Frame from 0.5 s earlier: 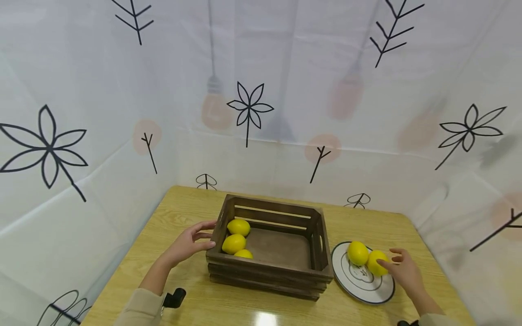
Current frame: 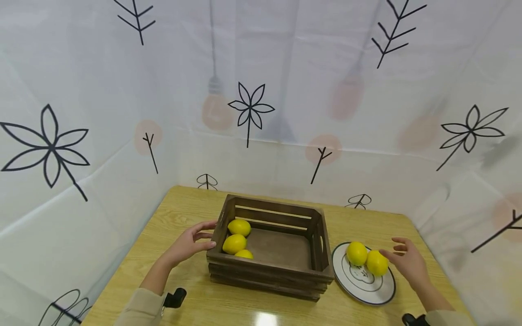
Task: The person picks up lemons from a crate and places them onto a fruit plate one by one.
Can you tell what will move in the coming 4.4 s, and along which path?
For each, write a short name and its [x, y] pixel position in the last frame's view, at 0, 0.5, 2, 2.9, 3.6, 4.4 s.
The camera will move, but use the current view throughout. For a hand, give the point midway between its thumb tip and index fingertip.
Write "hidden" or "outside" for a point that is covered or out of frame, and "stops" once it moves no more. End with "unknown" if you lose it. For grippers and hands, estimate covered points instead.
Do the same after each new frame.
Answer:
right hand: [396, 246] [382, 234] [353, 204] [329, 193] [308, 191] [290, 194]

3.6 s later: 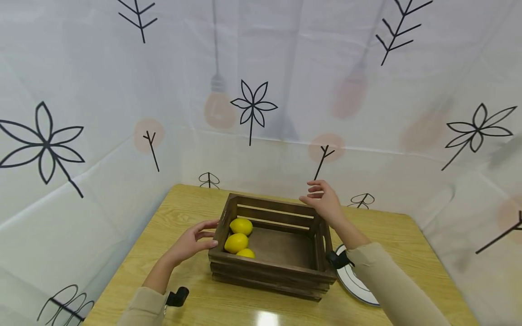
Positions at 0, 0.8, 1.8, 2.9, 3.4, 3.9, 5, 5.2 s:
yellow lemon: [245, 254] [245, 254] [245, 254] [243, 254] [248, 251] [250, 250] [257, 216] [261, 212]
right hand: [311, 191] [292, 193] [256, 227] [250, 259] [257, 255] [259, 251] [267, 219] [271, 214]

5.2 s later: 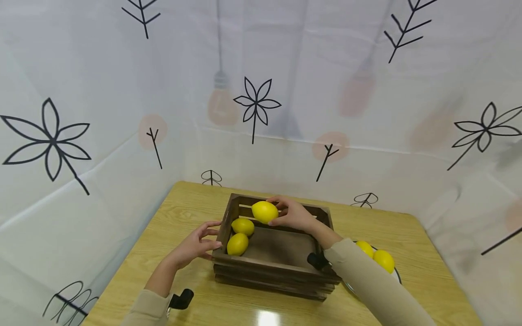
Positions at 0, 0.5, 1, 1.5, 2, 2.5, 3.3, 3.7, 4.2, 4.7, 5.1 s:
yellow lemon: [265, 212] [275, 204] [282, 201] [294, 200] [310, 201] [323, 206] [341, 215] [347, 222] [351, 229] [353, 240] [352, 249]
right hand: [274, 214] [285, 207] [293, 204] [305, 203] [320, 204] [333, 209] [353, 218] [359, 224] [363, 232] [364, 243] [362, 252]

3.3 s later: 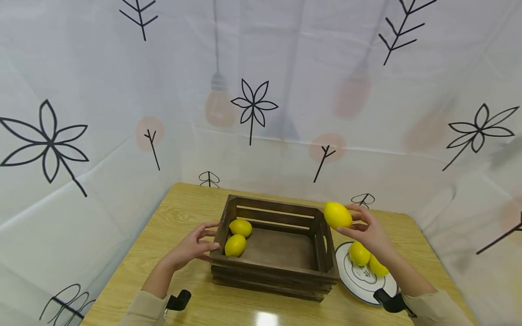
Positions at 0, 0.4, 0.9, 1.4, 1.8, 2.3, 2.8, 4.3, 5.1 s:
yellow lemon: [338, 216] [344, 222] [348, 230] [350, 240] [349, 249] [348, 257] [347, 262] stops
right hand: [349, 218] [356, 224] [360, 232] [361, 243] [359, 252] [360, 260] [358, 264] [365, 226] [337, 206]

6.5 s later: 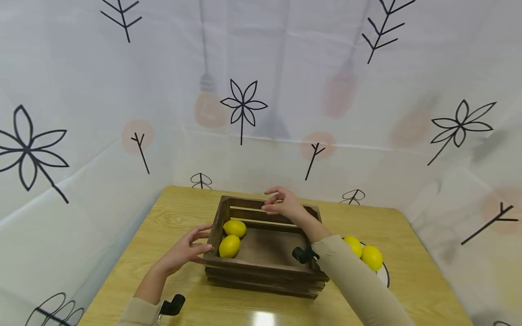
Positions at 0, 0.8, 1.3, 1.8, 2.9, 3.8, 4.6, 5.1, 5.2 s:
yellow lemon: [229, 246] [229, 246] [229, 246] [229, 247] [228, 248] [227, 244] [230, 224] [242, 211] [246, 209]
right hand: [271, 202] [249, 226] [242, 240] [239, 246] [238, 249] [239, 243] [242, 225] [254, 215] [258, 213]

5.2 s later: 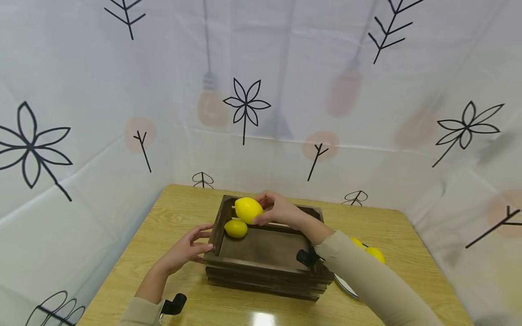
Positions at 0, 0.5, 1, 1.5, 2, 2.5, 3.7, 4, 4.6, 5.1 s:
yellow lemon: [249, 210] [270, 200] [288, 196] [309, 199] [329, 204] [351, 214] [372, 249] [375, 256] [373, 271] [369, 275]
right hand: [260, 213] [281, 203] [300, 201] [321, 203] [342, 208] [363, 217] [386, 253] [388, 260] [386, 274] [381, 278]

